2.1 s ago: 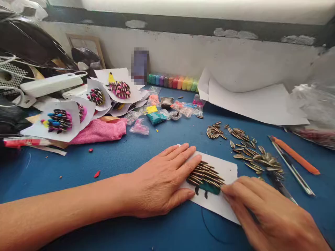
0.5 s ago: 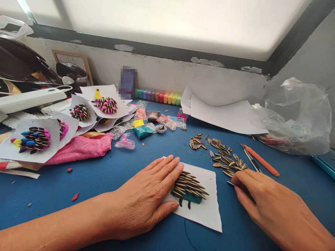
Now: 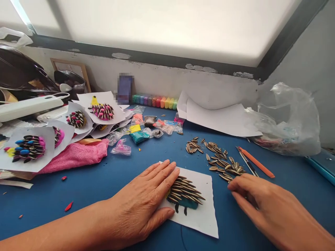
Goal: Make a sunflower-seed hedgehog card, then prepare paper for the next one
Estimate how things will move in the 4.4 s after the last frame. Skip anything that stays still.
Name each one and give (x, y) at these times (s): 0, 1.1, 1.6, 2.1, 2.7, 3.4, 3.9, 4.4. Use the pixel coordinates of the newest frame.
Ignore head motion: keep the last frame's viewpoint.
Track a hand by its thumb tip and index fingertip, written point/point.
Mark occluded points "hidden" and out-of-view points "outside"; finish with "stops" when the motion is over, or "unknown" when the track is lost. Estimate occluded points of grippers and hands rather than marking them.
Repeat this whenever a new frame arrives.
striped sunflower seed: (230, 185) (223, 183) hidden hidden (184, 201) (183, 200) (183, 199) hidden
left hand: (172, 213)/(183, 172) (173, 213)/(179, 172) (173, 212)/(179, 172) (173, 212)/(179, 172) (174, 212)/(182, 173) (174, 212)/(187, 179) (173, 211)/(190, 183) (172, 210)/(178, 171)
right hand: (231, 186)/(230, 193) (226, 192)/(215, 177) unknown

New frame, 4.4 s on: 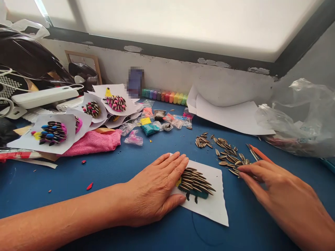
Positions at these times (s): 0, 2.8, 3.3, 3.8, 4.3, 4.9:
left hand: (185, 199)/(190, 164) (187, 196)/(190, 161) (185, 196)/(193, 162) (184, 196)/(198, 160) (185, 197)/(197, 161) (186, 196)/(195, 163)

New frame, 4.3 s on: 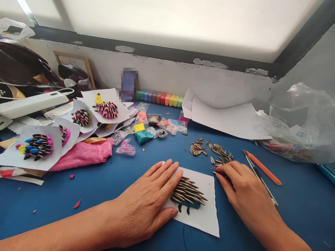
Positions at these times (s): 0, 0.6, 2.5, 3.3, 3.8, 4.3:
striped sunflower seed: (214, 172) (213, 172) hidden (184, 201) stops
left hand: (174, 212)/(188, 174) (175, 212)/(186, 175) (176, 210)/(188, 179) (176, 210)/(191, 182) (175, 212)/(183, 171) (176, 213)/(183, 172)

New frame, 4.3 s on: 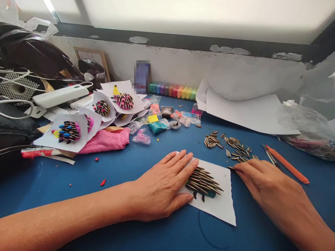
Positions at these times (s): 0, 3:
striped sunflower seed: (231, 168) (210, 196)
right hand: (238, 172)/(234, 170) (249, 184)/(249, 185)

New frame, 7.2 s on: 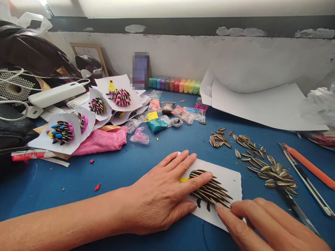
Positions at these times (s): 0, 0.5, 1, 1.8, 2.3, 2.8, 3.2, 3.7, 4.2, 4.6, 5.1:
seed hedgehog card with teal body: (211, 192) (211, 192) (211, 192) (211, 192) (211, 192) (211, 192) (211, 192) (211, 192) (211, 192) (215, 200) (214, 200)
left hand: (195, 208)/(212, 176) (194, 209)/(211, 174) (192, 208)/(206, 166) (180, 162)/(183, 140) (207, 143)/(210, 137) (238, 141)/(251, 130) (230, 155)/(243, 152) (206, 144)/(204, 146) (211, 204)/(214, 158) (221, 249)/(220, 176) (205, 192)/(199, 146)

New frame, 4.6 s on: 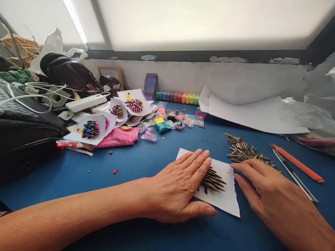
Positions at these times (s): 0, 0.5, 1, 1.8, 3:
left hand: (215, 214)/(214, 161) (202, 169)/(197, 139) (187, 169)/(192, 149) (194, 195)/(194, 153) (198, 202)/(198, 155)
right hand: (235, 174)/(228, 170) (245, 176)/(232, 169) (251, 187)/(230, 167) (260, 186)/(237, 168) (268, 180)/(243, 164)

